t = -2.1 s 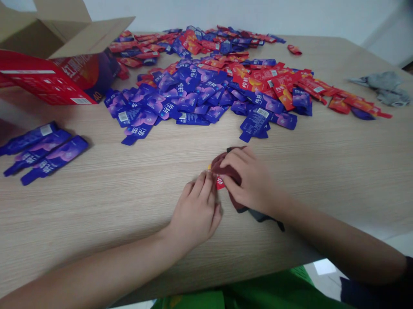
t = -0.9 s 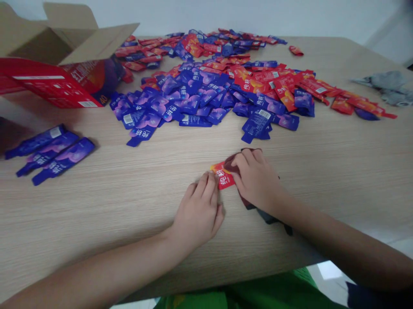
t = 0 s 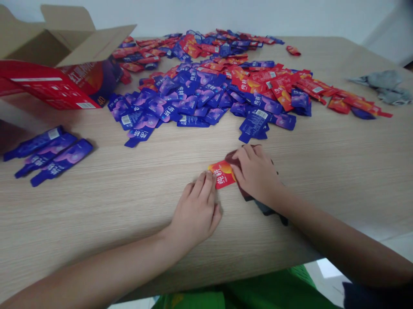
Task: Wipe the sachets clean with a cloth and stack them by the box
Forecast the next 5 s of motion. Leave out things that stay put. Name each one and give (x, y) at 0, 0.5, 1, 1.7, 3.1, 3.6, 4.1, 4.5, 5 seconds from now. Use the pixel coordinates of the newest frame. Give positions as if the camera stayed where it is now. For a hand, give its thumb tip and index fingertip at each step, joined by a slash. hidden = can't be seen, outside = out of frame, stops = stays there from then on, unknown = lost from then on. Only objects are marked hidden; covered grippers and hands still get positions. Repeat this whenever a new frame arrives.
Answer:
red and orange sachet: (225, 173) (224, 173) (228, 172) (225, 174) hidden hidden (233, 171) (234, 171) (230, 150)
brown and dark grey cloth: (248, 191) (242, 185) (258, 187) (245, 190) (336, 112) stops
light grey cloth: (387, 87) (387, 87) (387, 87) (387, 87) (372, 70) (371, 77) (305, 184) (282, 204) (216, 183)
right hand: (234, 165)/(235, 160) (232, 161)/(231, 156) (243, 162)/(244, 158) (232, 166)/(231, 159) (370, 66)/(379, 64) (385, 76)/(390, 78) (315, 136)/(306, 132) (270, 189)/(266, 165) (216, 167)/(206, 159)

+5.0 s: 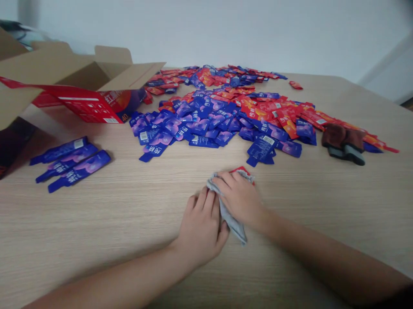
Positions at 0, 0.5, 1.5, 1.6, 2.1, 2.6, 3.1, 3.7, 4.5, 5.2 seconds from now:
red and orange sachet: (240, 173) (231, 184) (237, 189) (228, 193) (234, 190) (227, 199) (237, 188) (234, 189) (237, 189) (233, 193)
light grey cloth: (230, 209) (257, 200) (259, 202) (240, 205) (266, 193) (251, 200) (276, 212) (268, 216) (276, 224) (264, 203)
right hand: (225, 189)/(216, 179) (252, 181)/(248, 176) (250, 180)/(245, 172) (234, 186)/(228, 173) (247, 190)/(242, 175) (234, 196)/(222, 183) (262, 190)/(253, 177) (258, 203)/(240, 188) (258, 205)/(247, 195) (250, 193)/(237, 181)

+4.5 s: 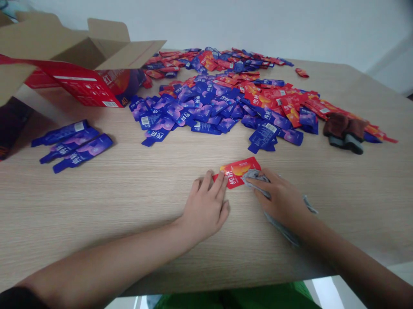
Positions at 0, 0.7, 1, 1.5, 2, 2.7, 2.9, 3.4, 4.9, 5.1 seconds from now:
red and orange sachet: (237, 173) (234, 176) (240, 173) (233, 181) (241, 176) (238, 176) (240, 176) (232, 178) (241, 176) (229, 182)
light grey cloth: (274, 202) (264, 184) (277, 197) (257, 195) (276, 191) (269, 198) (278, 198) (263, 189) (271, 187) (257, 189)
right hand: (257, 188)/(246, 180) (250, 177)/(238, 167) (263, 177)/(251, 166) (243, 175)/(230, 168) (263, 168)/(258, 167) (252, 174)/(251, 173) (262, 172)/(263, 174) (239, 178)/(234, 175) (256, 162)/(253, 162) (238, 176)/(230, 172)

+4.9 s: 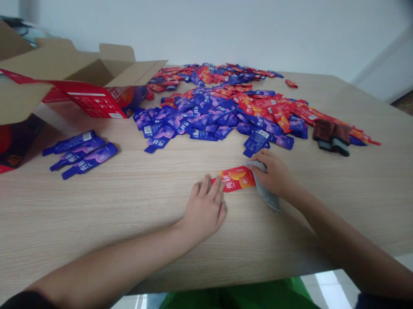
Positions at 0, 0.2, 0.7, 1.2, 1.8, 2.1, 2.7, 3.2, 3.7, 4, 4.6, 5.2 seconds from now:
red and orange sachet: (236, 179) (226, 184) (233, 179) (231, 182) (236, 178) (235, 179) (234, 177) (228, 186) (241, 184) (241, 184) (241, 184) (233, 187)
light grey cloth: (265, 188) (252, 190) (263, 197) (256, 193) (270, 198) (263, 191) (276, 201) (252, 192) (277, 200) (271, 194) (282, 201) (265, 201)
right hand: (250, 165)/(247, 166) (234, 179)/(227, 175) (247, 174)/(242, 172) (240, 177)/(233, 174) (251, 177)/(248, 176) (246, 175)/(242, 173) (254, 182)/(248, 182) (232, 179)/(224, 176) (258, 179)/(251, 178) (253, 174)/(248, 174) (257, 182)/(249, 182) (243, 185)/(235, 184)

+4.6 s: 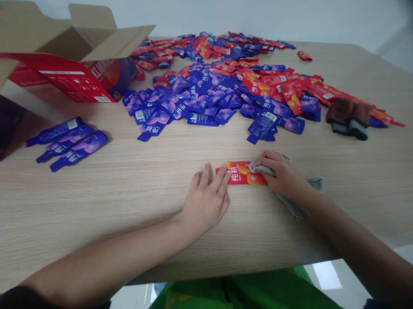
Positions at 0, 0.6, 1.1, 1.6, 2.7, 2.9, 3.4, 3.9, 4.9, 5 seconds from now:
red and orange sachet: (244, 173) (235, 177) (245, 173) (227, 175) (240, 170) (239, 171) (235, 170) (243, 170) (232, 178) (217, 173)
light grey cloth: (288, 191) (270, 192) (293, 192) (257, 179) (283, 182) (289, 184) (271, 183) (281, 180) (262, 173) (260, 168)
left hand: (226, 195)/(229, 174) (226, 195)/(228, 175) (226, 195)/(229, 175) (226, 194)/(224, 173) (226, 194)/(225, 171) (226, 194)/(224, 171) (226, 193)/(224, 172) (229, 181)/(229, 171) (229, 200)/(232, 181) (228, 199)/(230, 183)
right hand: (261, 171)/(252, 171) (246, 174)/(237, 173) (268, 168)/(265, 171) (234, 171)/(225, 168) (256, 159)/(251, 160) (260, 159)/(255, 159) (244, 163)/(240, 163) (255, 157)/(253, 158) (234, 172)/(226, 169) (230, 174)/(224, 171)

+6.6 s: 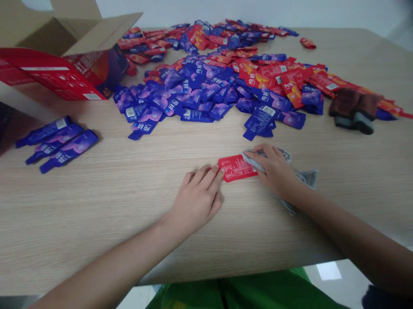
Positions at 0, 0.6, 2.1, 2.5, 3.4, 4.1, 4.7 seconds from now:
red and orange sachet: (238, 167) (222, 172) (236, 163) (226, 169) (236, 168) (238, 170) (231, 168)
light grey cloth: (284, 176) (256, 166) (290, 181) (257, 170) (263, 180) (285, 188) (269, 181)
right hand: (259, 165)/(243, 153) (228, 167)/(218, 165) (265, 161)/(256, 163) (231, 159)/(220, 159) (245, 157)/(232, 155) (268, 165)/(253, 162) (246, 166)/(234, 163)

